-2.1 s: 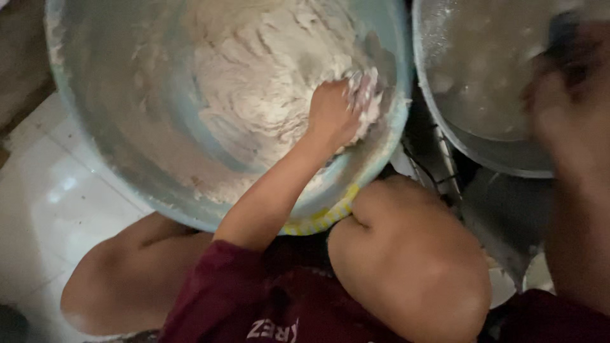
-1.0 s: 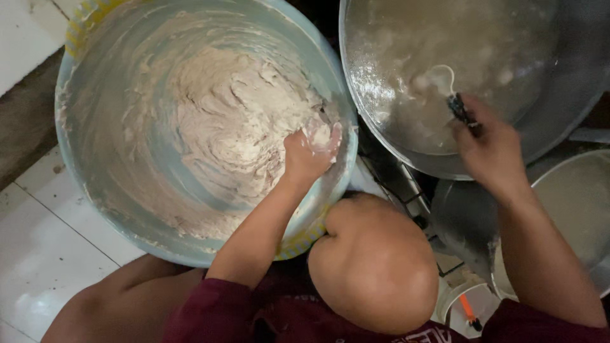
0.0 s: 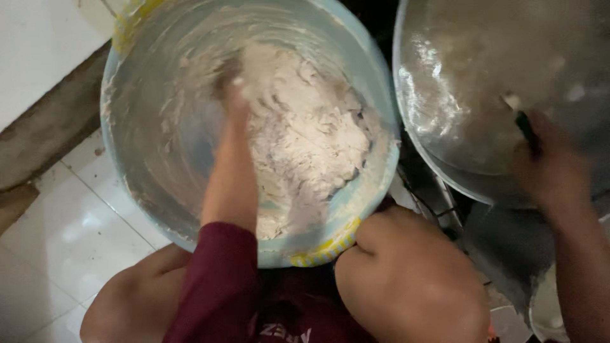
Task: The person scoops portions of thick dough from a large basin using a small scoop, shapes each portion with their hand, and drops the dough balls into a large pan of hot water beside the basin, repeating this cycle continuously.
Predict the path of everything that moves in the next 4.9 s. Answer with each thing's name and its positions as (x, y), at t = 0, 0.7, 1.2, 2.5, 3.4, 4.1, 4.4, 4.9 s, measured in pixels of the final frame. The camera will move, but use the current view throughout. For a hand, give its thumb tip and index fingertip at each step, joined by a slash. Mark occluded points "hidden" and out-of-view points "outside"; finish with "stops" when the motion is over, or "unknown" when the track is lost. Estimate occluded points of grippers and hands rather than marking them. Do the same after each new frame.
small white scoop with black handle: (520, 118) (501, 112) (512, 118) (445, 170) (495, 156) (414, 157) (460, 101) (497, 30)
mass of thick pale dough: (300, 129) (303, 140) (305, 132) (310, 138) (303, 137) (300, 132) stops
left hand: (263, 63)/(244, 63) (241, 115)/(228, 115) (339, 179)/(344, 167) (381, 159)/(373, 160) (372, 156)/(364, 155) (358, 136)/(337, 123) (349, 138)/(321, 126) (335, 160)/(332, 139)
right hand: (524, 143)/(532, 113) (489, 138)/(506, 116) (512, 145)/(522, 113) (459, 191)/(455, 164) (492, 183)/(495, 155) (431, 171)/(414, 154) (465, 114)/(456, 101) (486, 66)/(506, 27)

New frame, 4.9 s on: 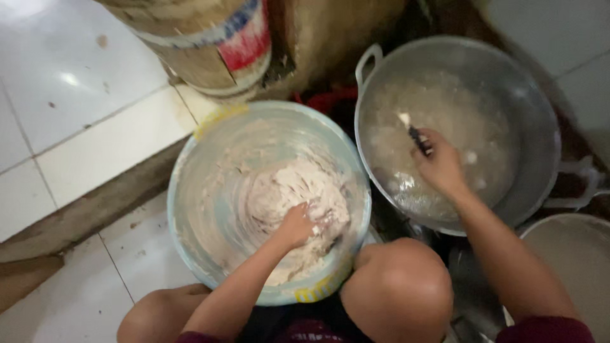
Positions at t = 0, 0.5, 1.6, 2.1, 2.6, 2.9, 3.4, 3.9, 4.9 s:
small white scoop with black handle: (414, 132) (299, 144) (324, 162) (598, 195) hidden hidden hidden outside hidden
left hand: (328, 225)/(325, 210) (303, 214)/(293, 201) (288, 223)/(285, 214) (254, 226)/(271, 227) (265, 224)/(280, 227) (243, 233)/(259, 234) unknown
right hand: (413, 151)/(419, 131) (322, 164)/(309, 142) (337, 168)/(326, 162) (585, 220)/(602, 207) outside outside outside outside unknown

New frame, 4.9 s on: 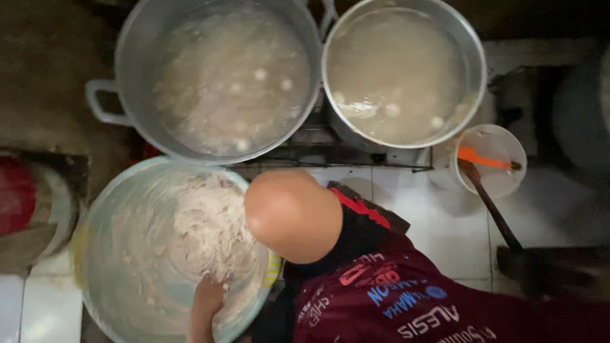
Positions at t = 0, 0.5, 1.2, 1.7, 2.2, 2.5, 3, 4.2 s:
small white scoop with black handle: hidden hidden (293, 67) (258, 92) (250, 171) (268, 134) (249, 164) (257, 170)
mass of thick pale dough: (212, 227) (210, 220) (216, 221) (190, 212) (189, 217) (194, 215) (189, 215) (197, 218)
left hand: (229, 283)/(236, 266) (259, 239)/(258, 243) (193, 255)/(192, 261) (239, 179)/(241, 184) (253, 179)/(245, 184) (245, 182)/(244, 198) (250, 178)/(247, 181) (261, 177)/(253, 180)

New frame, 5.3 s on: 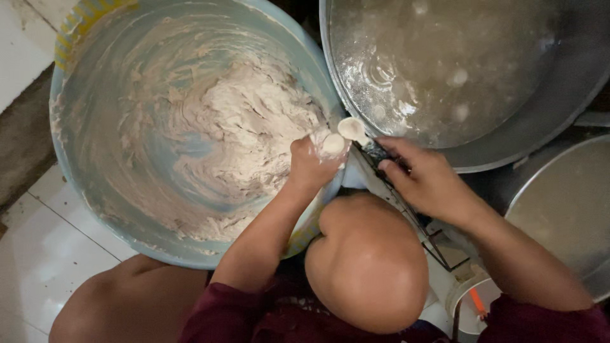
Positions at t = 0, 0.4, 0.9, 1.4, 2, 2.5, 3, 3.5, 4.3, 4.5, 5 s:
small white scoop with black handle: (371, 147) (394, 140) (385, 145) (390, 138) (377, 147) (361, 128) (416, 36) (367, 133) (404, 73) (366, 133) (364, 113)
mass of thick pale dough: (255, 124) (255, 121) (251, 126) (255, 121) (252, 122) (249, 118) (255, 119) (243, 120) stops
left hand: (348, 144)/(339, 143) (330, 137)/(319, 137) (341, 141)/(331, 145) (333, 140)/(316, 143) (342, 141)/(333, 146) (291, 156)/(291, 150) (318, 153)/(308, 145) (340, 128)/(330, 126) (332, 122)/(323, 128) (340, 127)/(328, 127) (332, 134)/(313, 135)
right hand: (385, 166)/(381, 140) (407, 160)/(401, 137) (401, 165)/(395, 139) (403, 155)/(394, 129) (393, 167)/(386, 141) (378, 138)/(363, 124) (413, 56)/(426, 39) (383, 150)/(377, 126) (411, 100)/(405, 80) (386, 147)/(379, 123) (384, 125)/(372, 107)

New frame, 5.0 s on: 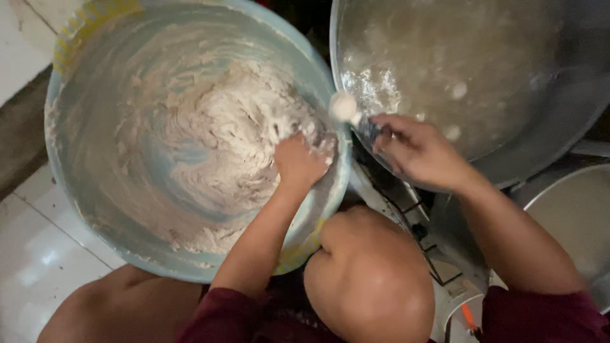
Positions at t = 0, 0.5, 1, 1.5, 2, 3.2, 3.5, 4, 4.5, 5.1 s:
small white scoop with black handle: (366, 128) (396, 103) (353, 158) (417, 51) (373, 152) (360, 168) (383, 140) (383, 153) (373, 165) (476, 109)
left hand: (331, 145)/(312, 145) (332, 139)/(324, 145) (323, 143)/(309, 136) (319, 147)/(302, 147) (344, 146)/(335, 149) (346, 157)/(340, 149) (328, 149)/(315, 152) (337, 151)/(325, 156) (287, 154)/(281, 152) (306, 189)/(311, 177)
right hand: (386, 141)/(374, 122) (404, 125)/(399, 106) (369, 169)/(360, 149) (422, 75)/(430, 58) (391, 167)/(389, 144) (372, 185)/(364, 157) (392, 162)/(388, 132) (396, 169)/(393, 137) (387, 181)/(381, 150) (480, 135)/(490, 111)

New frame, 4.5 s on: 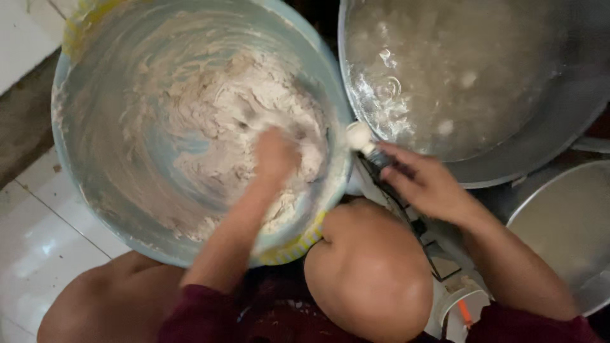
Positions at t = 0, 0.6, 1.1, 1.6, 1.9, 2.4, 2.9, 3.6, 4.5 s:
small white scoop with black handle: (376, 156) (480, 104) (380, 165) (418, 154) (429, 145) (372, 174) (392, 162) (404, 151) (379, 163)
left hand: (291, 146)/(284, 144) (308, 182)/(313, 170) (352, 154)/(342, 149) (334, 145)/(317, 150) (339, 146)/(328, 152) (343, 154)/(333, 148) (331, 149)/(322, 150) (258, 134)/(232, 119) (349, 153)/(345, 149)
right hand: (390, 172)/(385, 142) (483, 130)/(494, 106) (395, 184)/(387, 158) (425, 173)/(422, 142) (436, 167)/(436, 143) (385, 189)/(373, 166) (400, 185)/(394, 156) (415, 169)/(411, 141) (393, 183)/(389, 159)

